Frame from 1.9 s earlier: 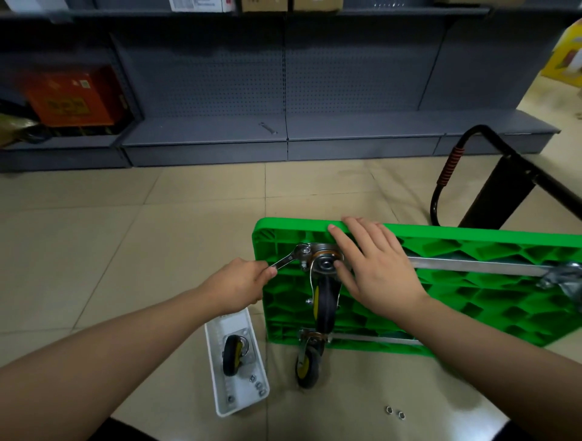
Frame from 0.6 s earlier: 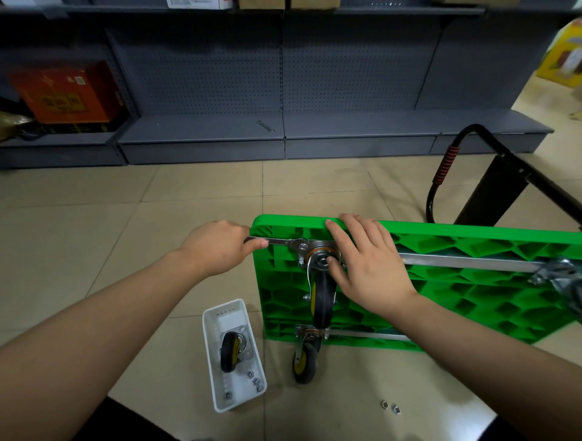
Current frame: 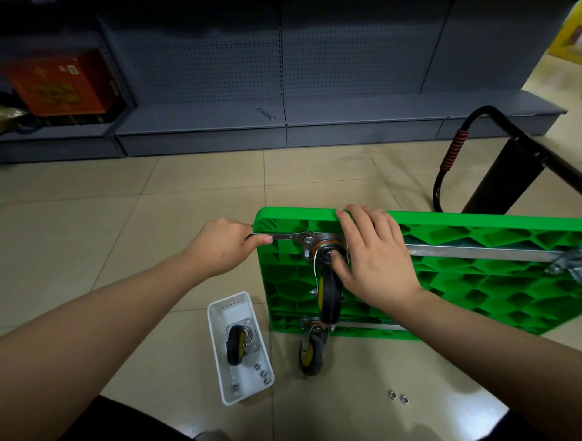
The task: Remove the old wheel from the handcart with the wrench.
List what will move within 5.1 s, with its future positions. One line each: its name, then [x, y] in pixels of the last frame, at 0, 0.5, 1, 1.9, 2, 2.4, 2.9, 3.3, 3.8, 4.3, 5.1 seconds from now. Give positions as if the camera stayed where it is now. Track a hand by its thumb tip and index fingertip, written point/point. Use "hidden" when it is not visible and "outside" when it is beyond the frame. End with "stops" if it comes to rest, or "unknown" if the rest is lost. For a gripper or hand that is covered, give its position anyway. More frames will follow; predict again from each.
silver open-ended wrench: [276, 236] [279, 248] [279, 248] [294, 257] [295, 258] [293, 261] [291, 265] [280, 239] [277, 224] [279, 220] [275, 230]
left hand: [269, 235]/[240, 248] [273, 249]/[249, 269] [275, 250]/[248, 272] [290, 264]/[271, 297] [295, 265]/[281, 299] [287, 275]/[286, 291] [294, 270]/[289, 288] [275, 237]/[253, 249] [274, 215]/[244, 216] [279, 214]/[248, 206] [270, 226]/[249, 211]

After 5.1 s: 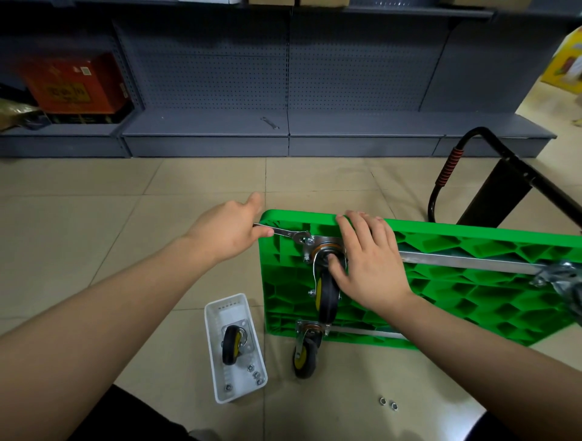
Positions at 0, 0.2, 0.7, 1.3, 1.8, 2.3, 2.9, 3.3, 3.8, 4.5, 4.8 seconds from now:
silver open-ended wrench: [277, 231] [280, 238] [282, 237] [288, 252] [293, 260] [293, 260] [283, 238] [281, 238] [281, 245] [299, 272] [295, 282]
left hand: [273, 228]/[254, 212] [278, 237]/[256, 221] [278, 236]/[247, 243] [286, 257]/[259, 289] [292, 267]/[285, 284] [296, 263]/[288, 281] [280, 234]/[250, 243] [275, 233]/[260, 241] [274, 243]/[257, 258] [302, 280]/[300, 296] [304, 280]/[297, 299]

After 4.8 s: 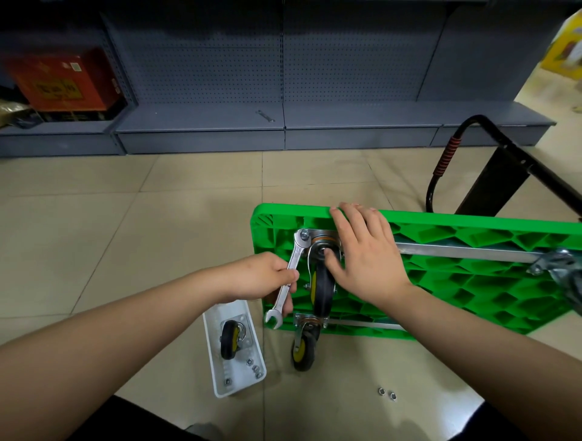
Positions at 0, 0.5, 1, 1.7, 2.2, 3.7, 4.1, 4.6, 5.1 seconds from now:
silver open-ended wrench: [289, 275] [277, 237] [274, 227] [274, 225] [277, 222] [278, 222] [276, 239] [288, 261] [269, 229]
left hand: [298, 274]/[292, 293] [274, 236]/[256, 251] [276, 222]/[246, 219] [275, 218]/[241, 215] [278, 216]/[247, 209] [274, 217]/[243, 215] [271, 237]/[244, 254] [289, 269]/[286, 282] [261, 227]/[247, 235]

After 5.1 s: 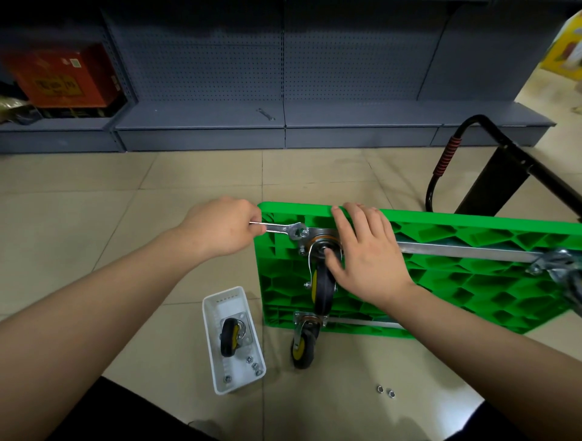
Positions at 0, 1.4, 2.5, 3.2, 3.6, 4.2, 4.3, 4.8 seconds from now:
silver open-ended wrench: [270, 227] [283, 246] [278, 235] [277, 238] [281, 242] [272, 256] [277, 239] [277, 237]
left hand: [262, 225]/[248, 233] [278, 250]/[267, 264] [272, 234]/[262, 235] [270, 234]/[250, 248] [275, 241]/[255, 261] [281, 252]/[276, 267] [271, 240]/[263, 255] [270, 237]/[257, 247]

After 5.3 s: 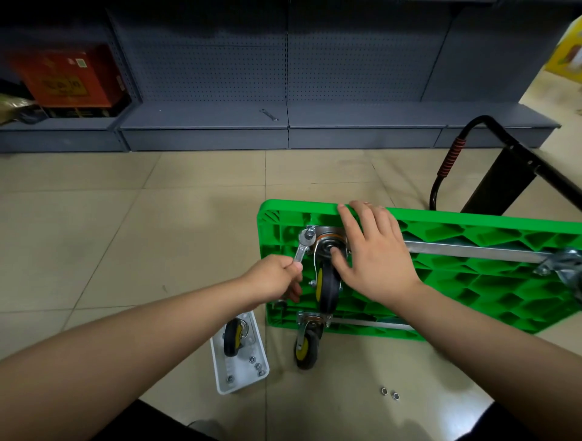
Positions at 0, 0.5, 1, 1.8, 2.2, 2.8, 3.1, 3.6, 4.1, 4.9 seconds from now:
silver open-ended wrench: [297, 259] [304, 277] [308, 274] [288, 267] [282, 273] [270, 237] [281, 242] [285, 227] [290, 225] [300, 272]
left hand: [298, 264]/[299, 281] [308, 264]/[314, 284] [312, 256]/[316, 267] [308, 246]/[307, 267] [299, 251]/[300, 269] [275, 239]/[273, 246] [272, 242]/[272, 252] [281, 227]/[274, 226] [290, 216]/[266, 218] [308, 254]/[310, 274]

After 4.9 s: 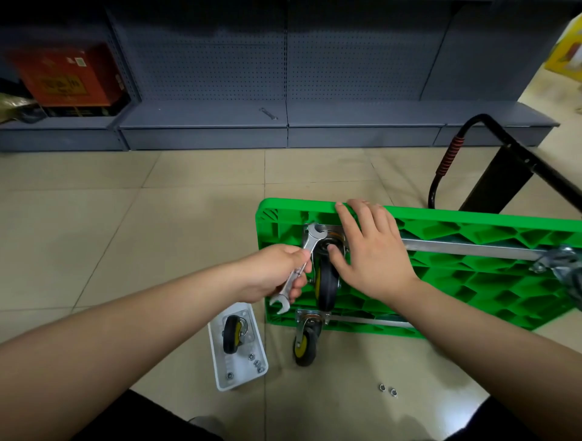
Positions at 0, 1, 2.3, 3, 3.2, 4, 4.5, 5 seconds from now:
silver open-ended wrench: [298, 269] [283, 226] [281, 232] [284, 234] [286, 229] [301, 259] [285, 235] [284, 232]
left hand: [306, 251]/[307, 271] [277, 220]/[267, 221] [276, 229]/[264, 230] [279, 230]/[268, 239] [282, 226]/[269, 235] [303, 256]/[308, 272] [280, 235]/[269, 250] [280, 232]/[266, 244]

